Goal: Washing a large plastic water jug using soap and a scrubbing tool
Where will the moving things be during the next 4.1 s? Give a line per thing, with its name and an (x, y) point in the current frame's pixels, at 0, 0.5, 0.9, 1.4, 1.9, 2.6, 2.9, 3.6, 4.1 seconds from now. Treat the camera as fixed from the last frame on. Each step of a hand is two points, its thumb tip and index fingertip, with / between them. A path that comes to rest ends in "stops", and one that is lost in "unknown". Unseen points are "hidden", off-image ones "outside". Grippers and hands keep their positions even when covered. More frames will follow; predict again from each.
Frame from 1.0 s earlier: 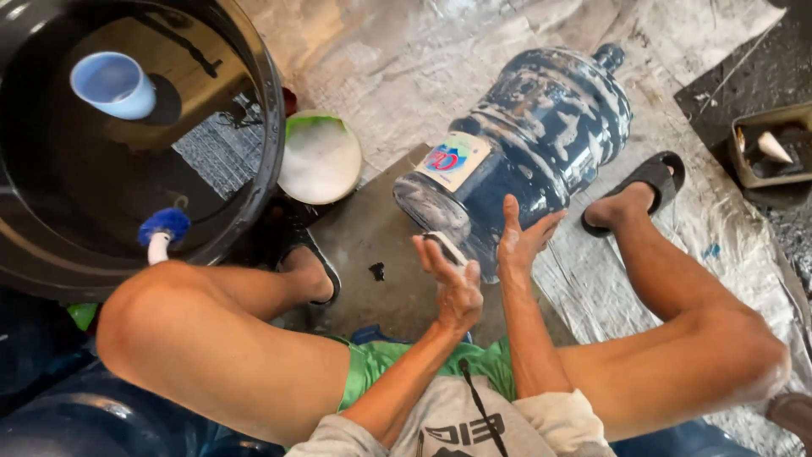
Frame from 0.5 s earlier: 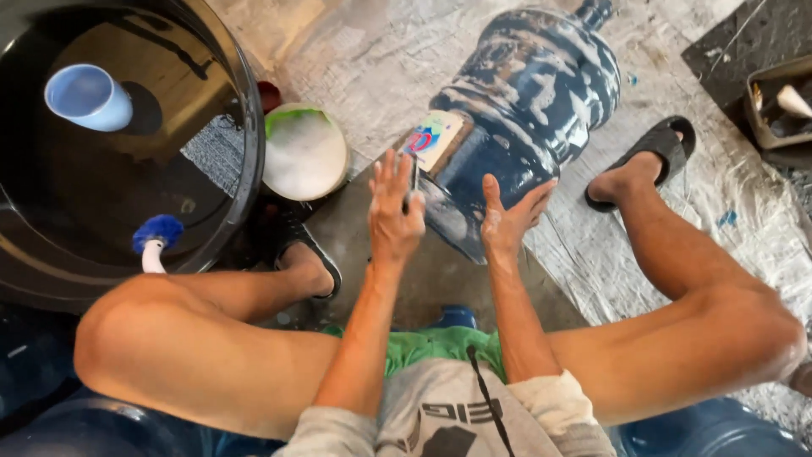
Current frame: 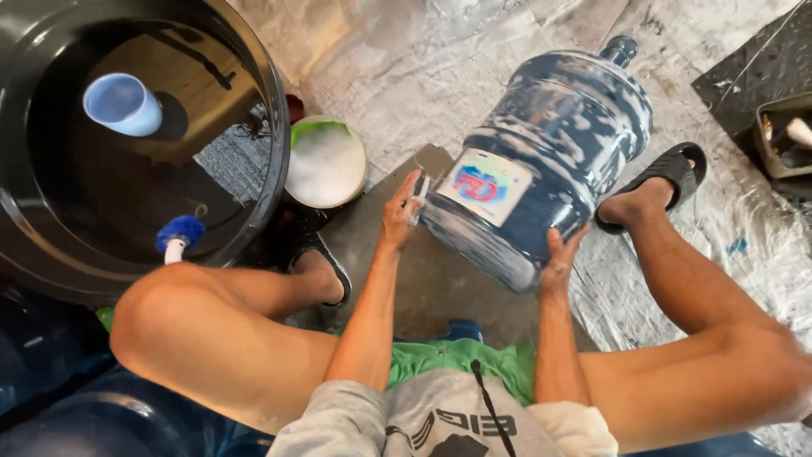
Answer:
large blue plastic water jug: (539, 163) (535, 155) (543, 158) (548, 171) (547, 161) (519, 149) (508, 132) (512, 148) (487, 156)
small scrubbing sponge: (419, 193) (510, 263) (425, 179) (420, 210) (421, 193) (421, 169) (418, 173) (412, 181) (425, 237)
left hand: (421, 198)/(419, 171) (503, 255)/(523, 218) (432, 190)/(433, 163) (439, 225)/(415, 200) (491, 253)/(501, 218) (420, 186)/(410, 153) (501, 257)/(514, 223) (418, 192)/(398, 169) (423, 254)/(424, 223)
right hand: (554, 224)/(587, 213) (573, 210)/(589, 208) (526, 206)/(585, 211) (549, 217)/(594, 222) (583, 210)/(604, 202) (539, 221)/(525, 209) (512, 206)/(552, 198) (517, 217)/(556, 192) (519, 209)/(563, 179)

